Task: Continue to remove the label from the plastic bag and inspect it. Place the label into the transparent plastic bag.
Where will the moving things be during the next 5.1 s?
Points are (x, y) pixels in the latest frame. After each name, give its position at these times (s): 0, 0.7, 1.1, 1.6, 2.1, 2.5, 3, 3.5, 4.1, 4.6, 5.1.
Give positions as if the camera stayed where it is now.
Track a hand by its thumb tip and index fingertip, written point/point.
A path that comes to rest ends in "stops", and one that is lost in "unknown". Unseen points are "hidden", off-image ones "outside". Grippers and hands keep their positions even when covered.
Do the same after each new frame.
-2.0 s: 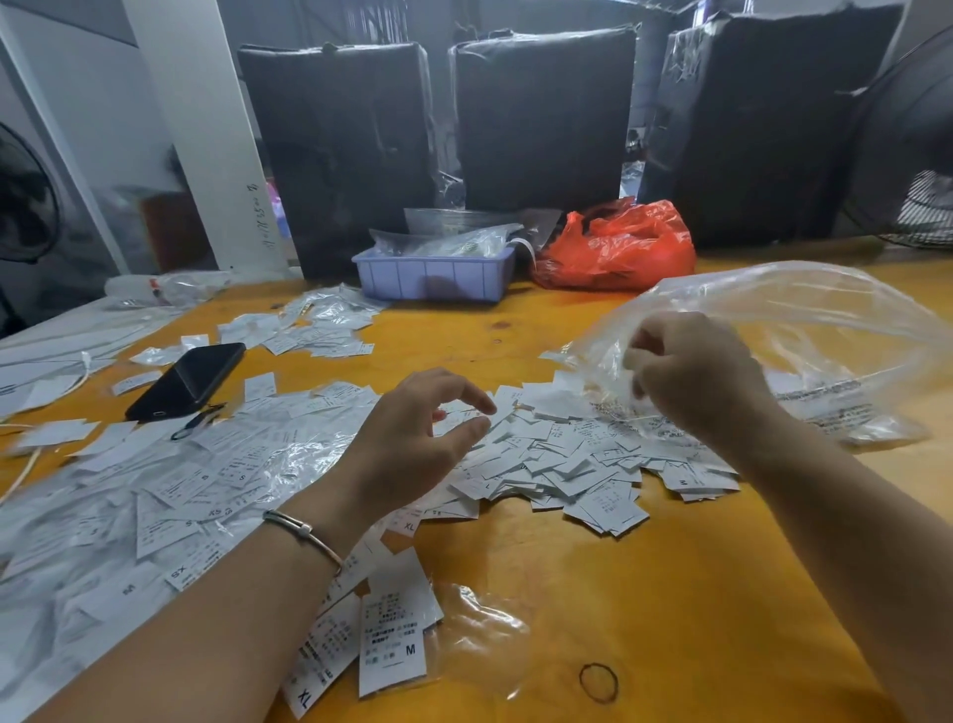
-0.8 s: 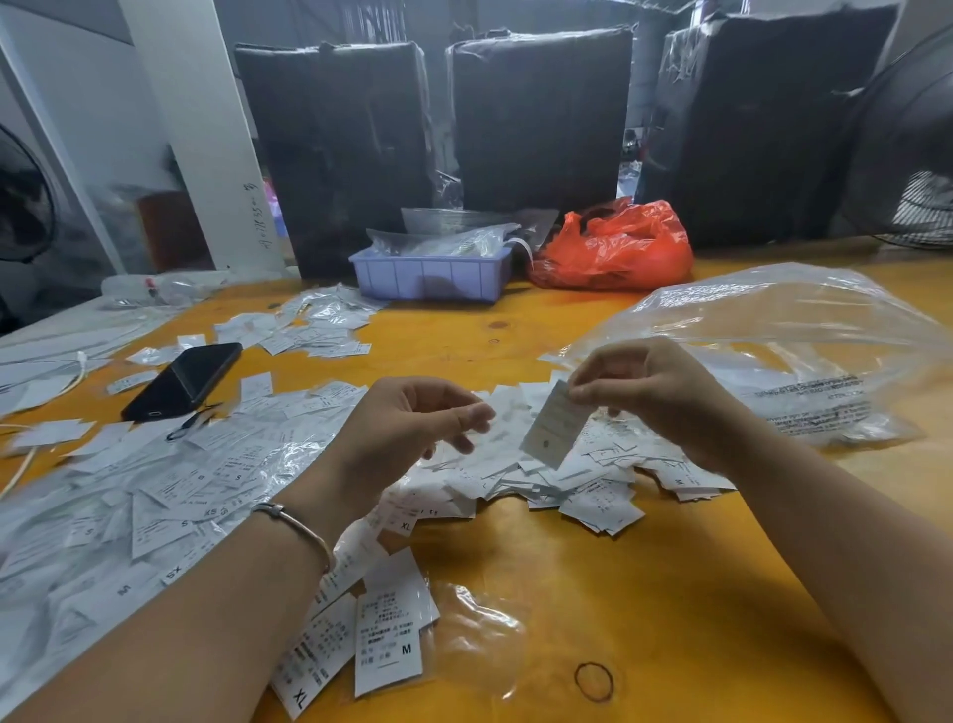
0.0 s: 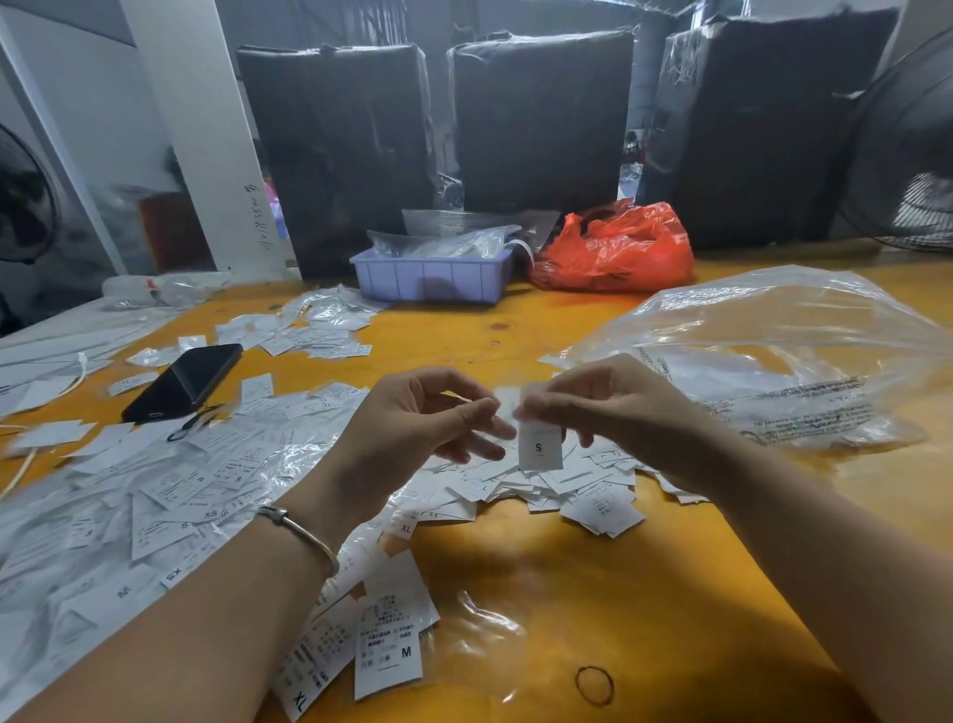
white size S label: (541, 432) (569, 472) (565, 453) (546, 485) (566, 391) (554, 356) (553, 367) (550, 368) (534, 405) (520, 407) (510, 423)
small clear plastic pouch: (505, 414) (519, 451) (514, 409) (496, 432) (505, 425) (508, 428) stops
left hand: (496, 408)/(494, 412) (515, 463)/(513, 451) (491, 401)/(488, 405) (496, 395)/(489, 401) (500, 417)/(499, 418) (514, 439)/(502, 430) (512, 435)/(498, 428) (507, 431)/(496, 425) (512, 437)/(504, 435) stops
right hand: (522, 402)/(519, 428) (522, 454)/(536, 456) (530, 437)/(539, 441) (513, 453)/(515, 470) (565, 384)/(546, 362) (560, 371)/(564, 330) (541, 371)/(555, 346) (540, 370)/(554, 350) (545, 400)/(548, 391) (545, 376)/(533, 355) (531, 401)/(523, 392)

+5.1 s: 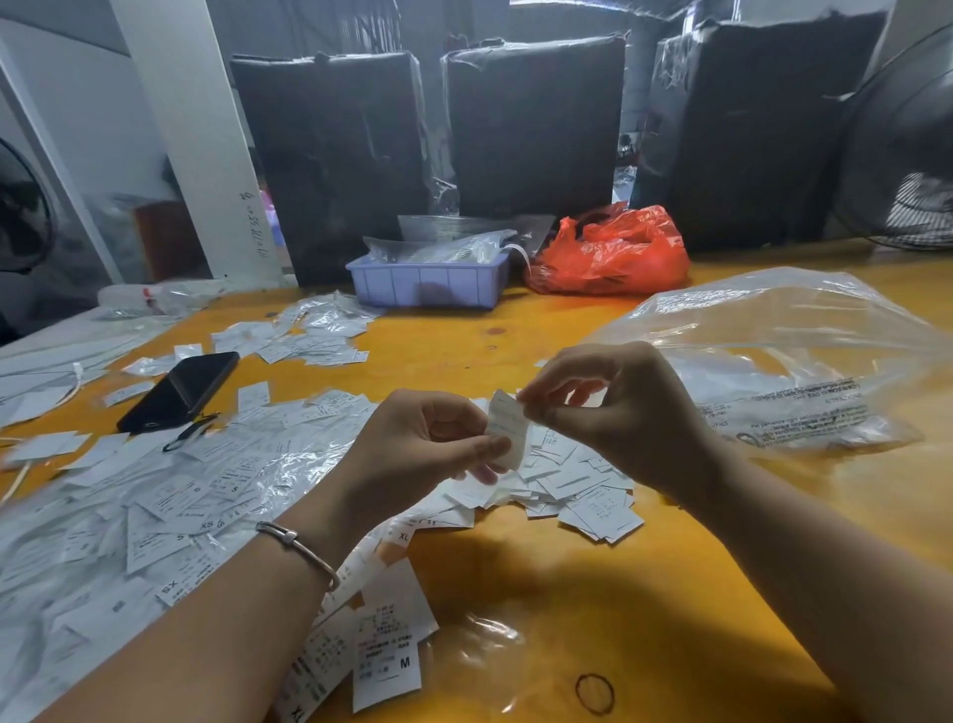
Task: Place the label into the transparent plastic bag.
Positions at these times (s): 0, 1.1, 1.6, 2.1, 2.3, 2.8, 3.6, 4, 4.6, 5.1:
white size S label: (506, 429) (483, 476) (454, 465) hidden hidden hidden hidden hidden hidden hidden
white size L label: hidden hidden hidden hidden hidden hidden hidden (543, 426) (559, 391) (551, 351)
small clear plastic pouch: (503, 440) (483, 476) (454, 465) hidden hidden hidden hidden hidden hidden hidden
small clear plastic pouch: hidden hidden hidden hidden hidden (585, 389) (457, 420) (461, 418) (472, 418) (489, 421)
left hand: (510, 444)/(507, 442) (503, 451)/(506, 448) (469, 424)/(484, 421) (383, 430)/(406, 452) (382, 447)/(410, 457) (476, 435)/(492, 416) (467, 407)/(455, 415) (445, 416)/(458, 410) (445, 409)/(453, 413) (484, 420)/(484, 403)
right hand: (527, 407)/(519, 398) (521, 439)/(504, 433) (605, 395)/(582, 408) (689, 397)/(698, 406) (697, 391)/(691, 394) (587, 369)/(586, 383) (521, 483)/(534, 458) (560, 408)/(560, 412) (567, 394)/(559, 386) (578, 373)/(562, 334)

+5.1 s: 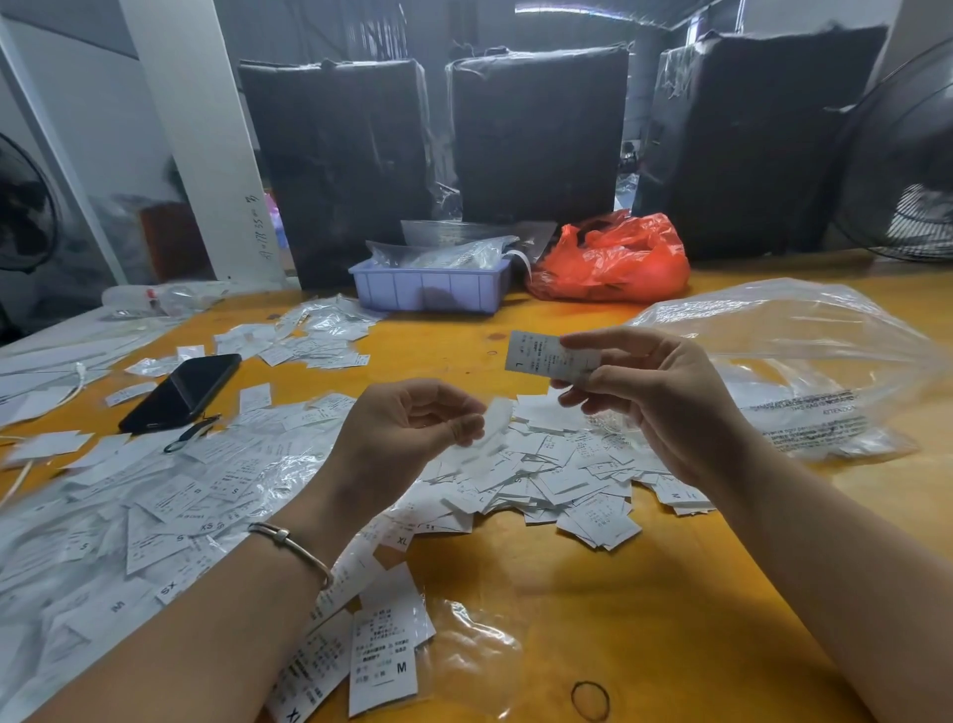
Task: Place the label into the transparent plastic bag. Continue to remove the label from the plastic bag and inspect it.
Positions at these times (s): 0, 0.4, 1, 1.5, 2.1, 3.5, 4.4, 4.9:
white size L label: (551, 358) (554, 363) (539, 390) (532, 436) (491, 448) hidden hidden hidden
small clear plastic pouch: (488, 426) (484, 433) (490, 436) (492, 451) (488, 452) hidden hidden hidden
small clear plastic pouch: hidden hidden hidden hidden hidden hidden (505, 432) (444, 403)
left hand: (483, 426)/(484, 409) (493, 439)/(483, 431) (496, 440)/(486, 429) (499, 446)/(492, 440) (500, 442)/(498, 435) (365, 426)/(376, 449) (497, 454)/(500, 431) (450, 405)/(443, 403)
right hand: (577, 380)/(562, 341) (579, 375)/(574, 351) (559, 391)/(557, 382) (554, 420)/(541, 422) (520, 427)/(519, 410) (687, 404)/(686, 406) (520, 413)/(515, 420) (497, 473)/(494, 470)

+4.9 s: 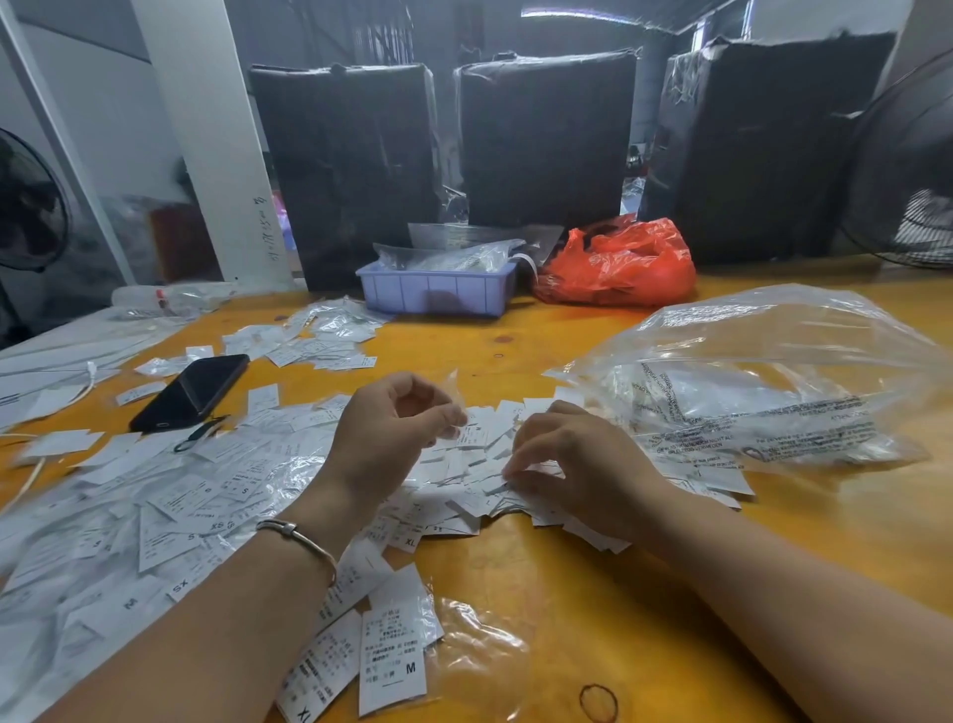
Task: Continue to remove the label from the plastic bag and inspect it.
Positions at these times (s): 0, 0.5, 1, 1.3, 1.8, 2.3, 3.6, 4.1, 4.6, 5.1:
white printed size label: hidden (524, 419) (570, 404) (569, 391) (544, 401) (522, 416) (498, 446) (473, 464) hidden hidden
small clear plastic pouch: (453, 405) (448, 413) (490, 420) (492, 438) (500, 448) (502, 447) (498, 447) (473, 464) hidden hidden
left hand: (459, 407)/(452, 405) (440, 417)/(439, 410) (483, 412)/(489, 417) (499, 444)/(491, 445) (513, 462)/(507, 452) (515, 462)/(510, 455) (509, 437)/(510, 445) (499, 429)/(502, 438) (376, 410)/(406, 421) (390, 428)/(415, 434)
right hand: (504, 475)/(501, 472) (557, 413)/(554, 408) (572, 388)/(566, 387) (559, 393)/(553, 384) (542, 399)/(526, 399) (536, 401)/(518, 393) (538, 418)/(526, 404) (559, 423)/(535, 427) (700, 409)/(694, 390) (710, 403)/(704, 386)

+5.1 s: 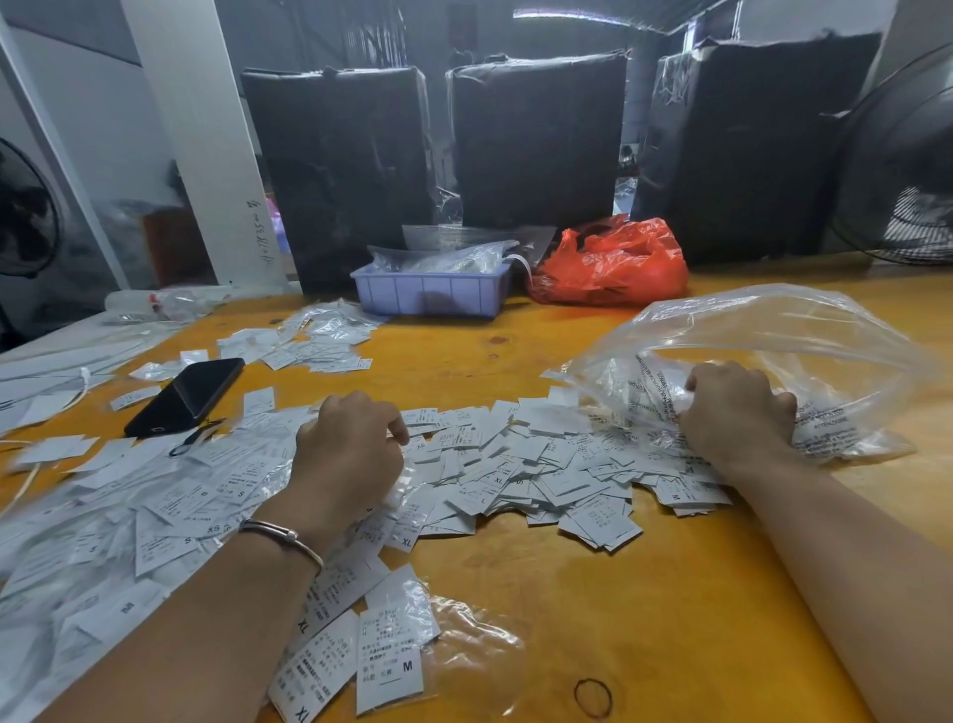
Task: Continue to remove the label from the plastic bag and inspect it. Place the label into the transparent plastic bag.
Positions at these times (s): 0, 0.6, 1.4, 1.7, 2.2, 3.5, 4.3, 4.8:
white size M label: hidden hidden hidden hidden hidden (505, 450) (546, 385) (542, 396)
small clear plastic pouch: hidden hidden (473, 436) (455, 421) (451, 415) (469, 427) (486, 453) (495, 447)
left hand: (385, 429)/(410, 435) (427, 428)/(437, 432) (469, 426)/(467, 433) (465, 421)/(444, 429) (464, 419)/(443, 429) (456, 410)/(454, 423) (486, 446)/(492, 426) (499, 447)/(493, 441)
right hand: (702, 401)/(697, 384) (690, 372)/(681, 395) (512, 447)/(503, 433) (496, 477)/(490, 471) (485, 477)/(492, 463) (507, 441)/(501, 436) (557, 395)/(557, 390) (544, 405)/(553, 402)

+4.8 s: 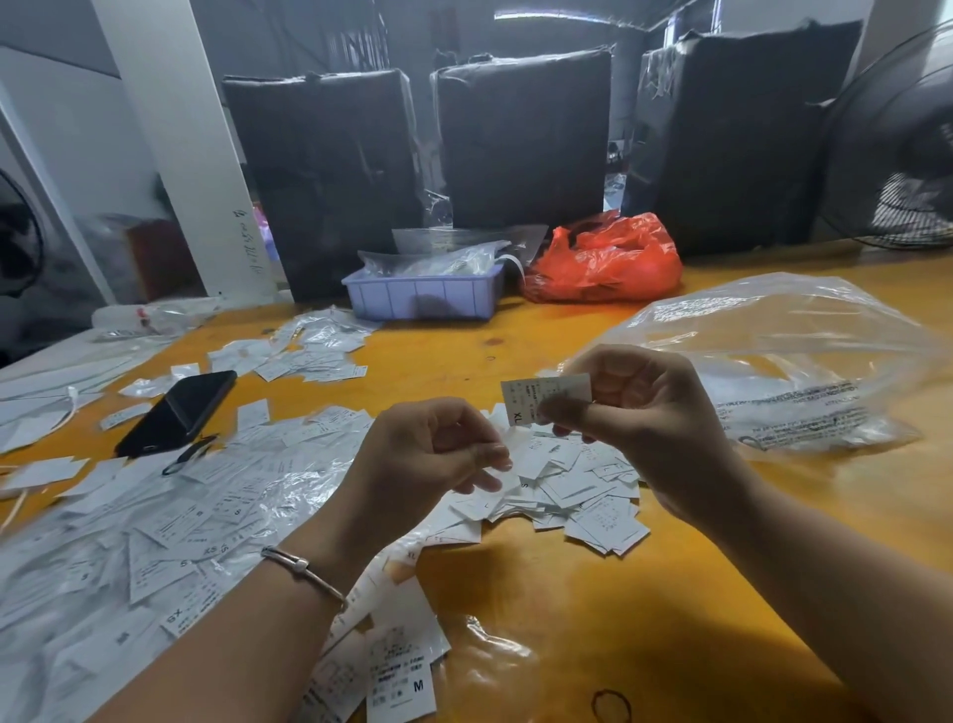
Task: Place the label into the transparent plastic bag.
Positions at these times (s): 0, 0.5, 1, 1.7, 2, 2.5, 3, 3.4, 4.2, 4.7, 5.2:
white size M label: (545, 398) (551, 393) (551, 393) (543, 432) (532, 444) (528, 438) (506, 465) (493, 480) hidden hidden hidden
small clear plastic pouch: (499, 452) (500, 449) (502, 448) (504, 456) (504, 461) (502, 458) (502, 471) (493, 480) hidden hidden hidden
left hand: (503, 452)/(496, 446) (506, 454)/(497, 442) (504, 452)/(499, 443) (505, 453)/(501, 449) (503, 458)/(499, 458) (494, 463)/(504, 460) (514, 459)/(508, 463) (504, 458)/(506, 459) (365, 429)/(368, 458) (413, 435)/(432, 425) (520, 456)/(501, 386)
right hand: (548, 408)/(557, 404) (556, 392)/(561, 392) (554, 400)/(560, 392) (557, 423)/(552, 430) (551, 438)/(549, 443) (533, 445)/(530, 430) (519, 445)/(517, 430) (525, 447)/(506, 443) (704, 401)/(707, 396) (702, 357)/(697, 365) (528, 449)/(511, 416)

